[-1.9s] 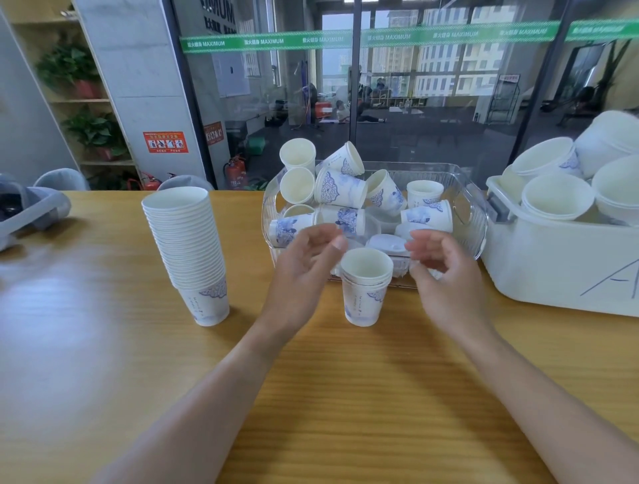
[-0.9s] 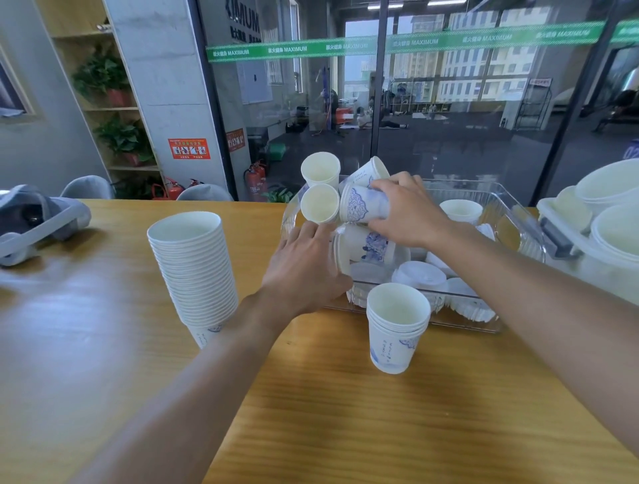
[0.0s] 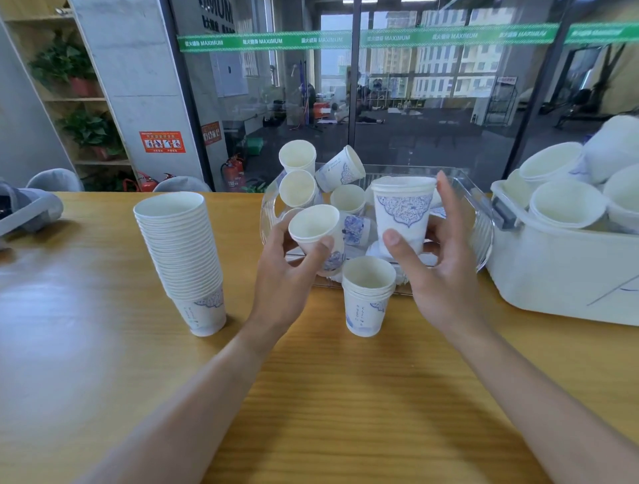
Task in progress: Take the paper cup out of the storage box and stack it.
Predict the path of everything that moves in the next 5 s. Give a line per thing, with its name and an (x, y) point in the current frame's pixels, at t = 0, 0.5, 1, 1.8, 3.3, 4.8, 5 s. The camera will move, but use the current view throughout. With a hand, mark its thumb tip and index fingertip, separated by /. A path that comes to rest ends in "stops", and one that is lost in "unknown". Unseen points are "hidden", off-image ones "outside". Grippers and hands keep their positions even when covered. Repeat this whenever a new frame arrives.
white paper cup with blue pattern: (319, 236) (311, 229) (314, 206) (349, 238) (360, 259) stops
white paper cup with blue pattern: (403, 212) (375, 256) (374, 265) (361, 285) hidden hidden hidden
white paper cup with blue pattern: (355, 230) (355, 230) (355, 230) hidden (350, 229) (328, 224) (320, 231)
white paper cup with blue pattern: (436, 218) (436, 218) (436, 218) (436, 218) (423, 220) (418, 216) (414, 232)
left hand: (326, 236)/(308, 211) (313, 227)/(297, 206) (301, 214)/(287, 190) (340, 234)/(326, 206) (344, 233)/(348, 206) (342, 224)/(316, 193) (338, 229)/(299, 200)
right hand: (389, 233)/(441, 173) (356, 288)/(392, 227) (360, 294)/(385, 233) (356, 313)/(379, 237) (453, 228)/(433, 216) (409, 221)/(435, 188) (404, 241)/(446, 206)

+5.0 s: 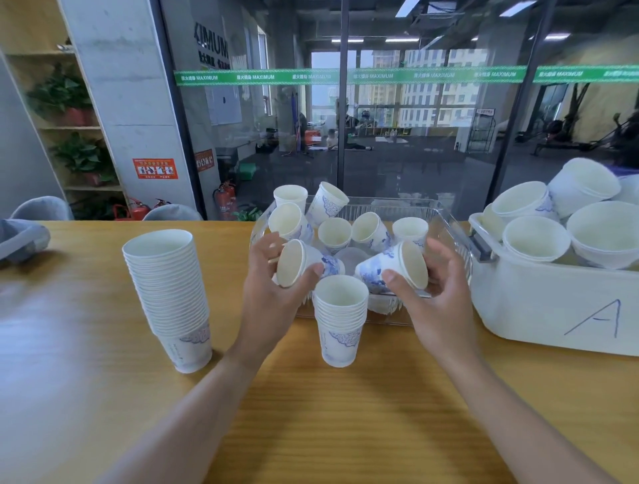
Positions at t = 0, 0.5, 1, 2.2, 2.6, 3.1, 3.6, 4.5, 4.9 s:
white paper cup with blue pattern: (306, 264) (299, 260) (315, 266) (342, 268) (355, 289) stops
white paper cup with blue pattern: (393, 267) (402, 257) (382, 264) (357, 307) hidden hidden hidden hidden hidden
white paper cup with blue pattern: (290, 223) (290, 223) (290, 223) (290, 223) (290, 223) (290, 223) (301, 224) (309, 217) (300, 231)
white paper cup with blue pattern: (326, 203) (326, 203) (326, 203) (326, 203) (326, 203) (326, 203) (326, 203) (339, 189) (370, 196)
left hand: (322, 264)/(285, 234) (319, 271)/(282, 243) (334, 277)/(303, 253) (350, 282)/(328, 242) (350, 291)/(339, 259) (305, 269)/(313, 264) (310, 237)/(299, 201) (321, 230)/(300, 195) (323, 243)/(289, 202)
right hand: (386, 275)/(424, 240) (401, 264)/(440, 235) (381, 268)/(412, 231) (330, 338)/(357, 275) (356, 355)/(355, 288) (389, 310)/(378, 287) (355, 230)/(353, 205) (328, 192)/(351, 162) (366, 186)/(388, 153)

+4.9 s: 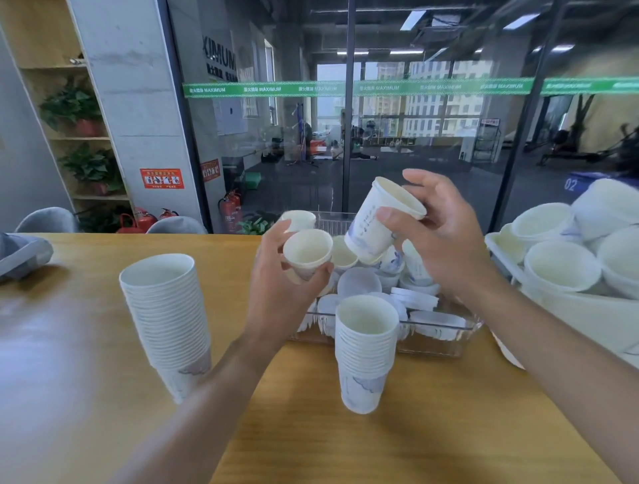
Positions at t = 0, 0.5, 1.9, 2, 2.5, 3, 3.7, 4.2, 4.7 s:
white paper cup with blue pattern: (308, 254) (291, 301) (366, 303) (366, 301) (370, 303) (370, 303) (370, 303) (370, 303) hidden
white paper cup with blue pattern: (383, 220) (375, 309) hidden hidden hidden hidden hidden hidden hidden
white paper cup with blue pattern: (342, 253) (342, 253) (342, 253) (342, 253) (342, 253) (345, 251) (346, 252) (337, 216) (370, 255)
white paper cup with blue pattern: (415, 261) (415, 261) (415, 261) (415, 261) (415, 261) (414, 251) (411, 254) (425, 240) (455, 205)
left hand: (331, 267)/(296, 224) (315, 309)/(276, 267) (381, 324)/(348, 275) (379, 334)/(350, 285) (319, 294)/(329, 270) (344, 270)/(340, 229) (347, 269)/(341, 231) (354, 216)/(328, 191) (380, 260)/(350, 208)
right hand: (379, 210)/(402, 174) (369, 327)/(373, 259) (361, 411)/(359, 338) (373, 405)/(361, 341) (424, 323)/(411, 300) (407, 253)/(416, 228) (400, 255)/(428, 232) (410, 243)/(432, 202) (455, 199)/(483, 152)

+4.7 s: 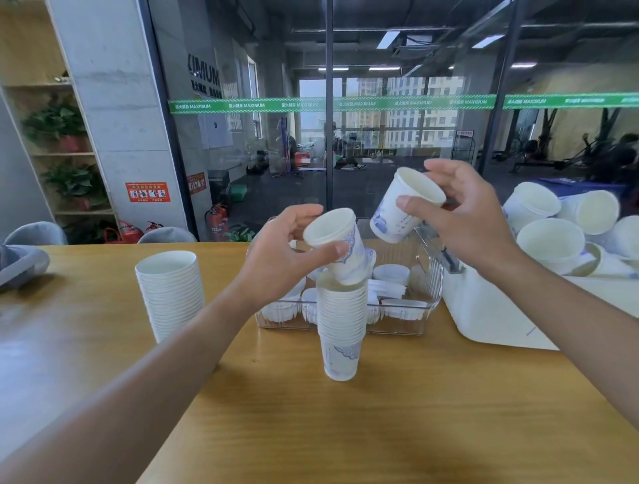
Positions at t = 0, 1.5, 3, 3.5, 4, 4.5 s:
white paper cup with blue pattern: (405, 205) (343, 269) (343, 269) hidden hidden hidden
white paper cup with blue pattern: (283, 233) (283, 233) (300, 222) (305, 188) (345, 254) (345, 256)
white paper cup with blue pattern: (367, 259) (367, 259) (361, 217) (343, 253) hidden hidden
left hand: (345, 247)/(323, 209) (295, 263)/(298, 258) (312, 220)/(284, 203) (295, 173)/(283, 168) (347, 261)/(336, 237) (297, 276)/(294, 254)
right hand: (401, 199)/(422, 164) (378, 302)/(364, 270) (354, 214)/(375, 186) (335, 270)/(346, 223) (361, 311)/(361, 258) (383, 298)/(370, 277)

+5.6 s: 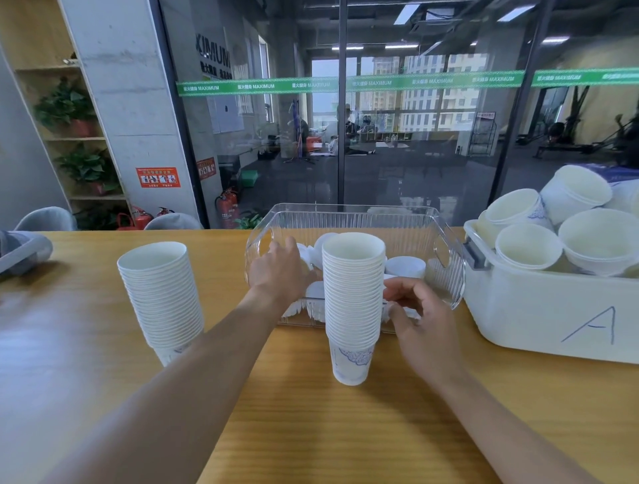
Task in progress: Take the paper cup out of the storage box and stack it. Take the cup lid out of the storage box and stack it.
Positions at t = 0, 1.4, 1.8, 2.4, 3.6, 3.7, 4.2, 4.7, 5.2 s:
white paper cup with blue pattern: (301, 259) (350, 239) hidden hidden hidden hidden hidden hidden hidden
stack of white paper cups: (352, 309) (350, 304) (302, 301) (196, 295) (171, 279) stops
tall stack of white paper cups: (164, 302) (164, 302) (164, 302) (141, 309) (112, 293) stops
left hand: (302, 267)/(288, 242) (288, 314)/(289, 295) (143, 350)/(101, 378) (165, 358)/(139, 315) (312, 300)/(313, 286) (332, 277)/(334, 258) (338, 296)/(341, 252) (347, 275)/(344, 255) (347, 280)/(329, 273)
right hand: (392, 306)/(384, 287) (336, 375)/(347, 316) (288, 368)/(303, 317) (185, 363)/(208, 316) (359, 282)/(353, 264) (380, 267)/(375, 249) (376, 274)/(399, 283) (372, 271)/(387, 272) (364, 264)/(379, 251)

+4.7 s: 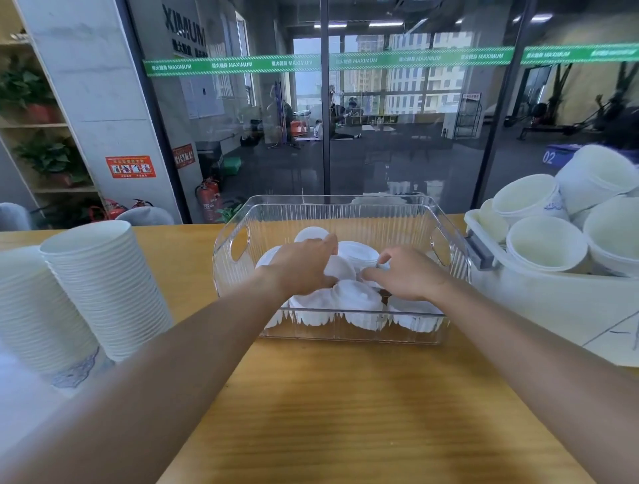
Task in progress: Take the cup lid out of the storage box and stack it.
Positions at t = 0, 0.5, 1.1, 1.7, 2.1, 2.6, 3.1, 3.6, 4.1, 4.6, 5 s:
bunch of white plastic cup lids: (315, 305) (315, 305) (314, 297) (318, 295) (317, 293) (318, 269) (338, 289) (551, 396) (597, 404) (575, 409) (575, 409)
bunch of white plastic cup lids: (361, 304) (361, 304) (359, 286) (358, 277) (355, 274) (360, 258) (425, 274) outside outside outside outside
left hand: (335, 276)/(331, 252) (336, 283)/(314, 274) (316, 301)/(318, 260) (321, 312)/(323, 271) (327, 319)/(333, 279) (326, 294)/(322, 245) (362, 313)/(344, 255) (586, 449)/(556, 347) outside/(598, 346) (551, 391)/(540, 339) (373, 283)/(366, 255)
right hand: (363, 271)/(380, 270) (354, 265)/(370, 248) (341, 292)/(359, 250) (339, 292)/(358, 244) (342, 304)/(355, 250) (343, 287)/(364, 231) (389, 306)/(419, 221) (633, 440)/outside outside outside (426, 316)/(422, 275)

